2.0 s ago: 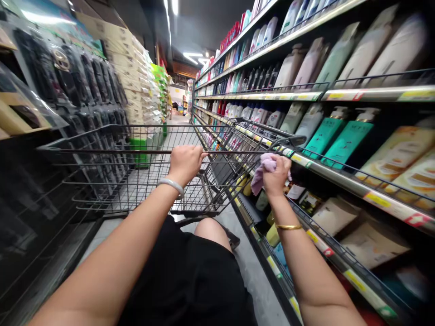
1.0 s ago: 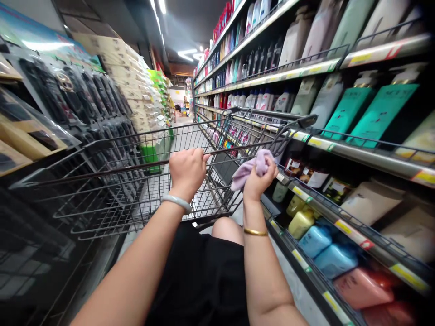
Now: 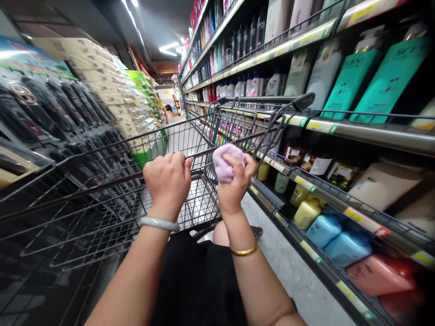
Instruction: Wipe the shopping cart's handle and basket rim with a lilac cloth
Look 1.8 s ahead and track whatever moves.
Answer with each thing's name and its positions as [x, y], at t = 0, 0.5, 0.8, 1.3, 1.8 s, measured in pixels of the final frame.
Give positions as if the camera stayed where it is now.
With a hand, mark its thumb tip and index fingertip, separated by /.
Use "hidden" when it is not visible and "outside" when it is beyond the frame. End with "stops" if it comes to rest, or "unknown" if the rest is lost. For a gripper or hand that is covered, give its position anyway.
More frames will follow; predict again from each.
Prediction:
lilac cloth: [227, 161] [205, 179] [203, 193] [214, 195] [227, 202]
right hand: [219, 168]/[219, 160] [201, 186]/[196, 182] [198, 198]/[190, 195] [219, 198]/[212, 194] [229, 207]/[226, 202]

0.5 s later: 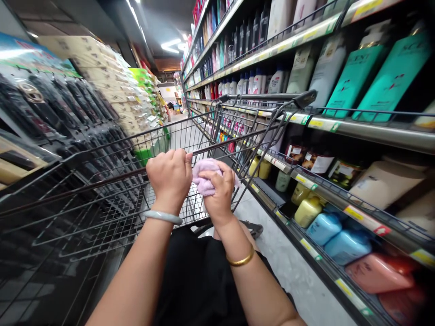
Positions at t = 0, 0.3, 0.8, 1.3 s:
lilac cloth: [207, 175] [205, 189] [215, 191] [228, 198]
right hand: [202, 182]/[197, 178] [200, 193]/[192, 190] [220, 194]/[214, 191] [230, 203]/[227, 199]

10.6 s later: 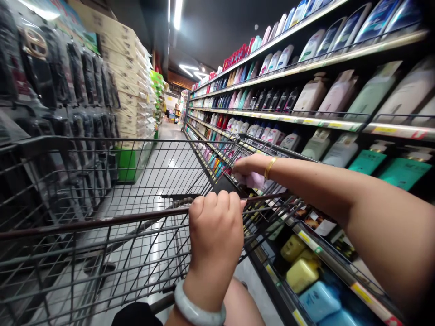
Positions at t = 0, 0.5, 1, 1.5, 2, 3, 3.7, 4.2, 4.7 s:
lilac cloth: hidden hidden [240, 194] [244, 186] [240, 207] [235, 236] [295, 206] [291, 216] [286, 214]
left hand: [240, 201]/[235, 212] [241, 201]/[236, 211] [241, 200]/[234, 210] [235, 201]/[228, 209] [218, 201]/[205, 200] [215, 199]/[190, 215] [220, 198]/[198, 216] [226, 196]/[209, 211] [232, 196]/[210, 211]

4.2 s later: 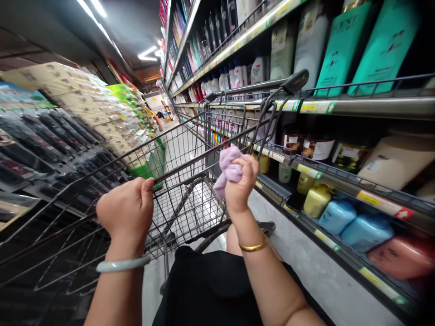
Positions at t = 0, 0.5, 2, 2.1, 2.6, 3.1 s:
lilac cloth: [228, 169] [214, 171] [200, 182] [195, 185] [205, 185] [200, 186]
left hand: [149, 183]/[142, 201] [151, 182]/[143, 201] [153, 185]/[149, 196] [154, 185]/[150, 196] [140, 188]/[134, 196] unknown
right hand: [229, 168]/[226, 165] [211, 181]/[213, 166] [201, 188]/[197, 178] [197, 190]/[193, 180] [206, 188]/[206, 178] [200, 192]/[197, 184]

